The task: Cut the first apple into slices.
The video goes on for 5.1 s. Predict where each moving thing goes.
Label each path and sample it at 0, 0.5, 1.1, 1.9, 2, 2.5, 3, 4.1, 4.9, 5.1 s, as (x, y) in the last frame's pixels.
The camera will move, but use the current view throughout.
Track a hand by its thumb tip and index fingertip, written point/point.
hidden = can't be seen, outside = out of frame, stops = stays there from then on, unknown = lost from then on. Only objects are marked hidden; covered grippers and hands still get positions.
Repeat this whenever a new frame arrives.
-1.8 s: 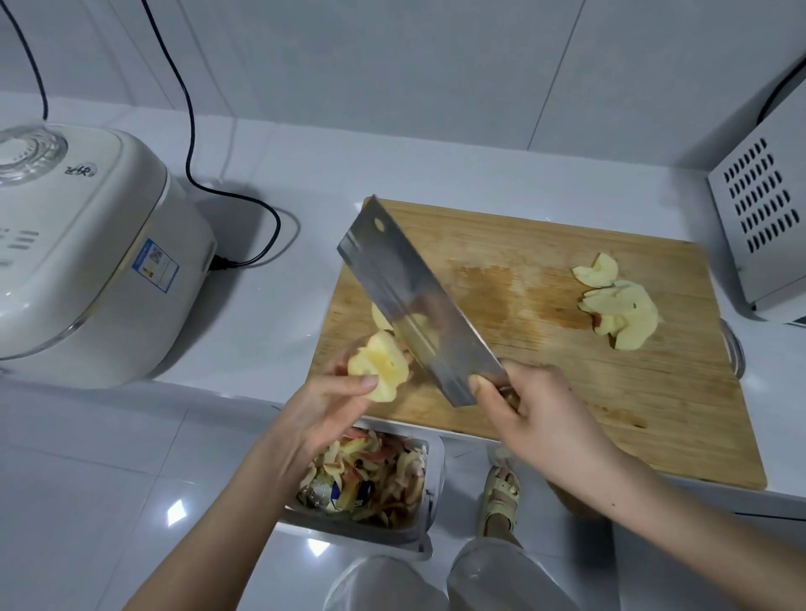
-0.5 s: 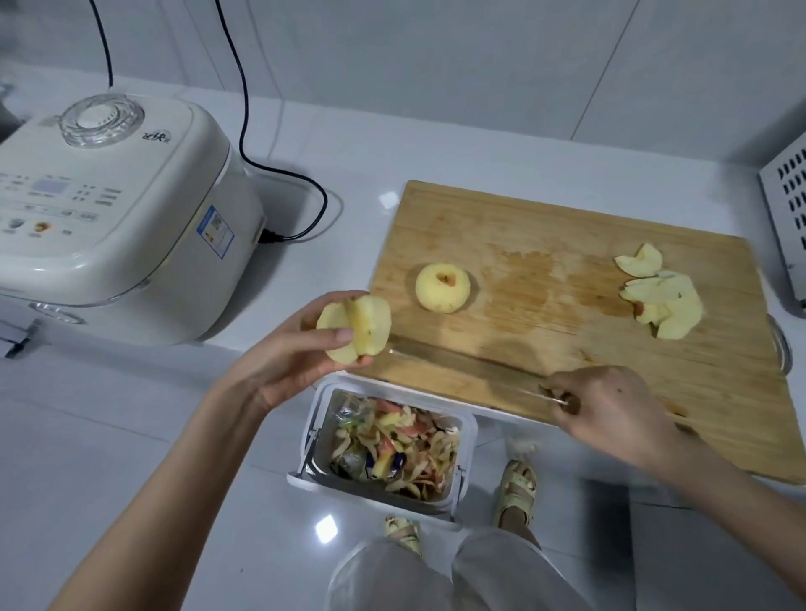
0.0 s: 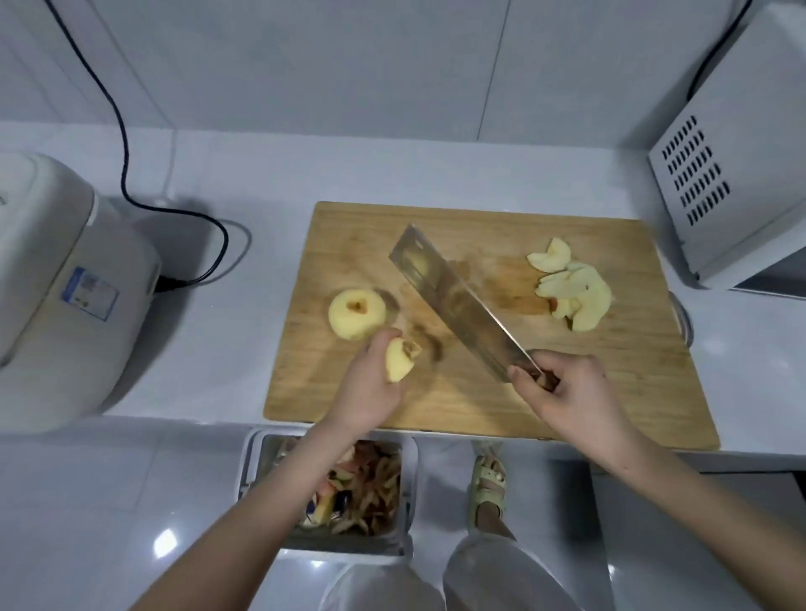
steel cleaver with wooden handle: (469, 312) (501, 338) (485, 337) (492, 323) (480, 330) (476, 326) (529, 333) (556, 279) (542, 280) (522, 287)
peeled apple half: (399, 359) (459, 360) (458, 361) (448, 367) (446, 368) (438, 374) (457, 374) (547, 301) (536, 300) (537, 300)
small apple core scrap: hidden hidden hidden hidden (421, 336) (328, 433) hidden hidden hidden hidden
left hand: (407, 376)/(405, 334) (469, 370)/(439, 328) (467, 376)/(435, 338) (443, 327)/(449, 321) (426, 335)/(430, 326) (330, 443)/(309, 450) (469, 402)/(458, 335) (514, 318)/(521, 307) (512, 314)/(519, 310) (513, 312)/(517, 310)
right hand: (509, 368)/(527, 399) (535, 374)/(558, 395) (515, 374)/(540, 392) (505, 366)/(515, 380) (494, 371)/(501, 383) (491, 369)/(493, 384) (553, 376)/(561, 401) (591, 306)/(616, 321) (582, 312)/(607, 324) (561, 318)/(564, 334)

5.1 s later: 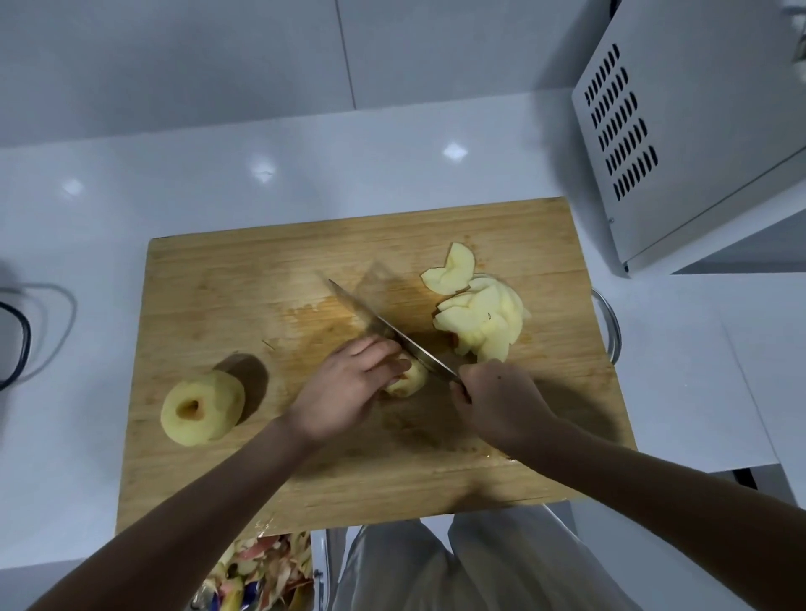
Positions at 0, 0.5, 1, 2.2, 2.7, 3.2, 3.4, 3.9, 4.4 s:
steel cleaver with wooden handle: (401, 336) (407, 340) (402, 341) (397, 338) (400, 332) (384, 335) (400, 329) (383, 335) (429, 310)
left hand: (390, 374)/(402, 360) (390, 373)/(406, 359) (381, 384)/(403, 363) (381, 377)/(402, 359) (379, 381)/(401, 361) (386, 378)/(401, 360) (389, 376)/(398, 360) (391, 378)/(399, 359) (383, 393)/(391, 358)
right hand: (448, 374)/(455, 389) (454, 376)/(465, 396) (458, 380)/(480, 407) (449, 377)/(471, 405) (442, 370)/(450, 387) (431, 374)/(439, 388) (443, 368)/(454, 386) (427, 375)/(434, 387) (474, 345)/(494, 369)

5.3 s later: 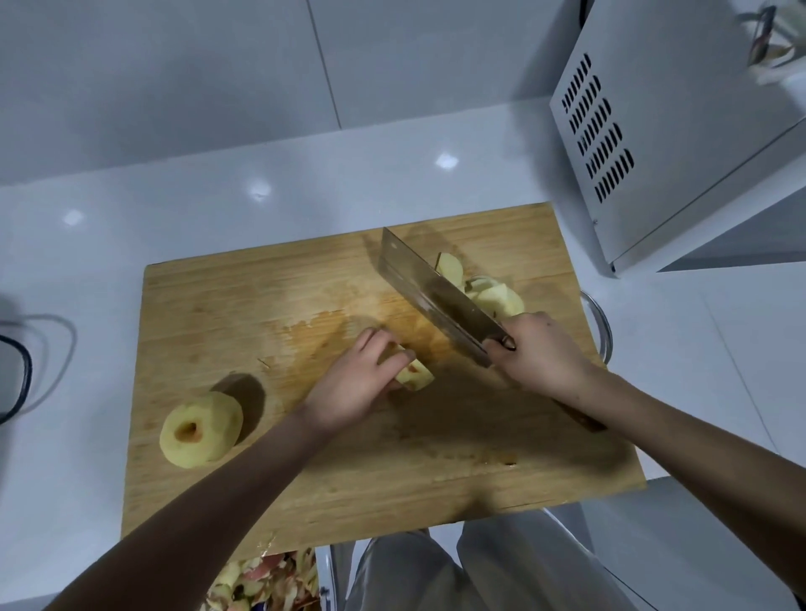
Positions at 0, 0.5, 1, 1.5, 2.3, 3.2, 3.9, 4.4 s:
steel cleaver with wooden handle: (447, 302) (414, 336) (408, 337) (407, 327) (393, 334) (393, 328) (394, 335) (397, 334)
pile of apple slices: (485, 295) (477, 313) stops
left hand: (383, 390)/(403, 355) (398, 374)/(404, 356) (395, 374)/(406, 355) (394, 374)/(405, 354) (390, 383)/(405, 354) (394, 375)/(401, 352) stops
right hand: (483, 336)/(501, 353) (461, 371)/(470, 389) (460, 374)/(468, 389) (445, 367)/(451, 382) (444, 376)/(449, 387) (432, 366)/(439, 380) (439, 372)/(447, 386) (443, 374)/(452, 392)

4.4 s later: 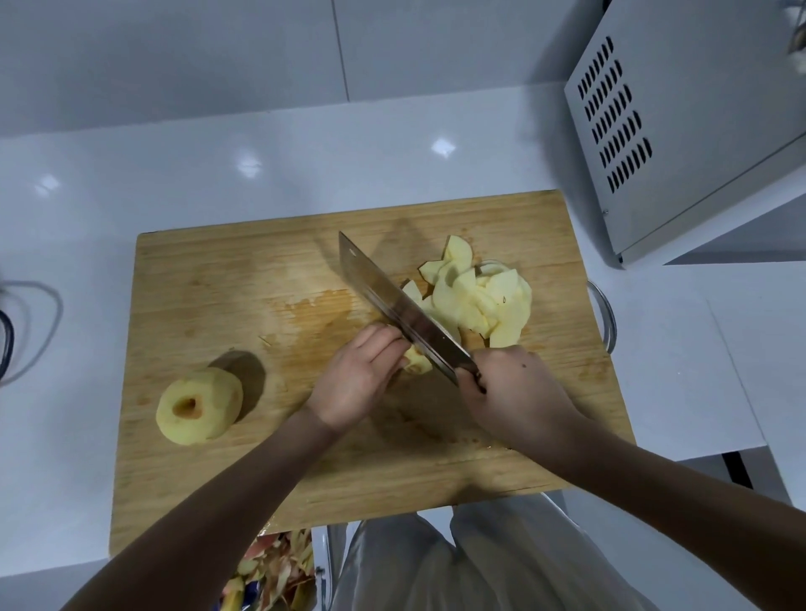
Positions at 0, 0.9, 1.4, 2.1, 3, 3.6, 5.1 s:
steel cleaver with wooden handle: (409, 315) (402, 318) (401, 319) (402, 315) (393, 314) (389, 316) (454, 293)
left hand: (405, 356)/(405, 339) (406, 356)/(402, 343) (404, 354)/(400, 343) (399, 353)/(401, 344) (396, 354)/(397, 347) (395, 354)/(396, 351) (387, 313)/(386, 309)
right hand: (456, 357)/(463, 376) (447, 358)/(452, 374) (448, 360)/(451, 371) (446, 356)/(452, 370) (436, 357)/(443, 369) (426, 355)/(432, 370) (502, 346)/(519, 337)

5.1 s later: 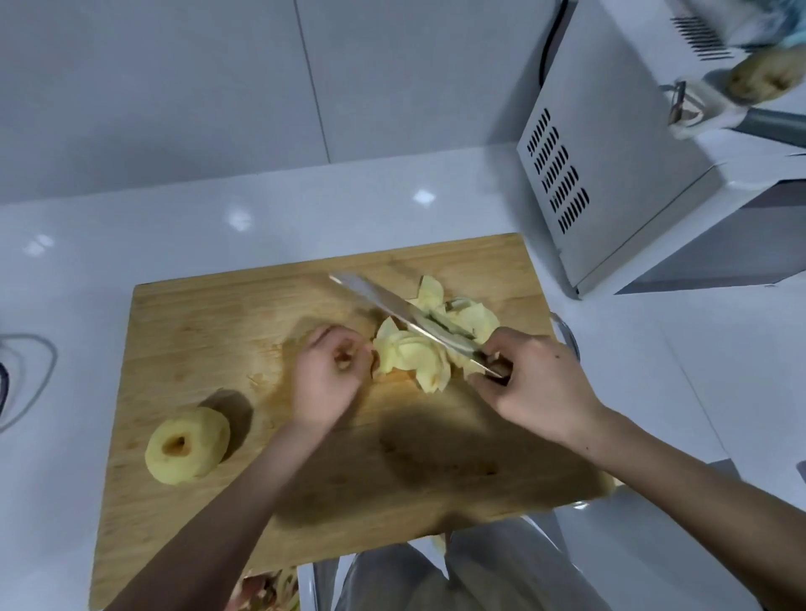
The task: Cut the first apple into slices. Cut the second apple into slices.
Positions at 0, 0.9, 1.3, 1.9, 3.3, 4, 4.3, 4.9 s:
steel cleaver with wooden handle: (422, 324) (500, 359) (506, 290) (302, 370) (252, 363) (262, 361) (267, 333) (357, 292)
peeled round apple: (188, 445) (188, 445) (188, 445) (188, 445) (251, 390) (243, 387) (243, 387) (304, 343)
peeled apple half: hidden hidden hidden hidden hidden (224, 409) (195, 374) (179, 366)
pile of apple slices: (435, 338) (459, 310) (445, 329) stops
left hand: (365, 346)/(364, 342) (421, 316)/(419, 288) (380, 283)/(387, 286) (172, 429)/(175, 439) (276, 379)/(265, 382) (230, 401)/(239, 392) (184, 362)/(180, 351) (346, 327)/(324, 309)
right hand: (467, 369)/(482, 360) (556, 399)/(556, 371) (567, 341)/(559, 336) (341, 392)/(351, 399) (304, 401)/(306, 402) (302, 391)/(310, 400) (312, 373)/(325, 391) (397, 338)/(403, 354)

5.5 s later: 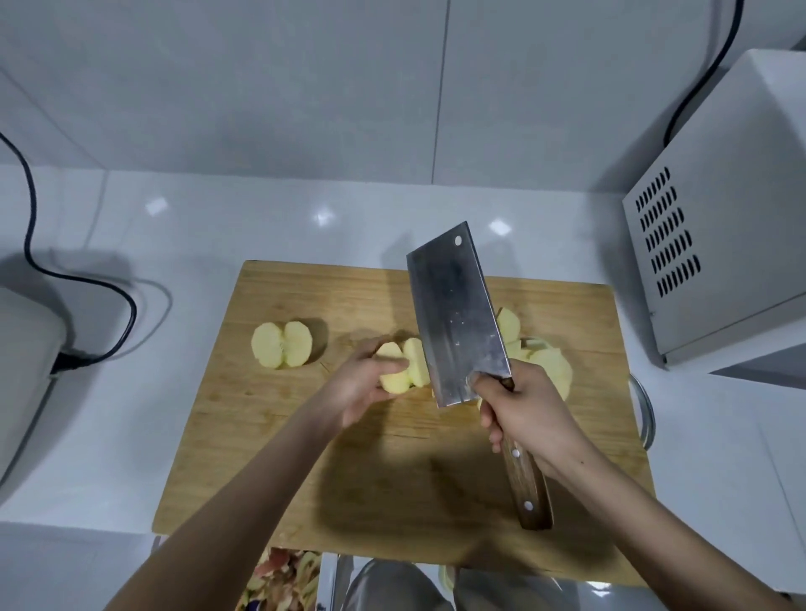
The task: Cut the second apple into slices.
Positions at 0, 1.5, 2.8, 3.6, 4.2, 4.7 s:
steel cleaver with wooden handle: (461, 328) (443, 325) (444, 327) (489, 274) (387, 359) (382, 352)
peeled round apple: (403, 364) (389, 355) (384, 353) (366, 354) (374, 350) (375, 353)
left hand: (410, 366)/(404, 345) (410, 340)/(410, 331) (392, 321)/(419, 316) (361, 313)/(395, 327) (403, 373)/(406, 322) (392, 374)/(404, 316)
right hand: (472, 372)/(470, 385) (454, 379)/(450, 391) (453, 375)/(461, 390) (511, 319)/(528, 339) (463, 423)/(460, 409) (459, 422)/(462, 409)

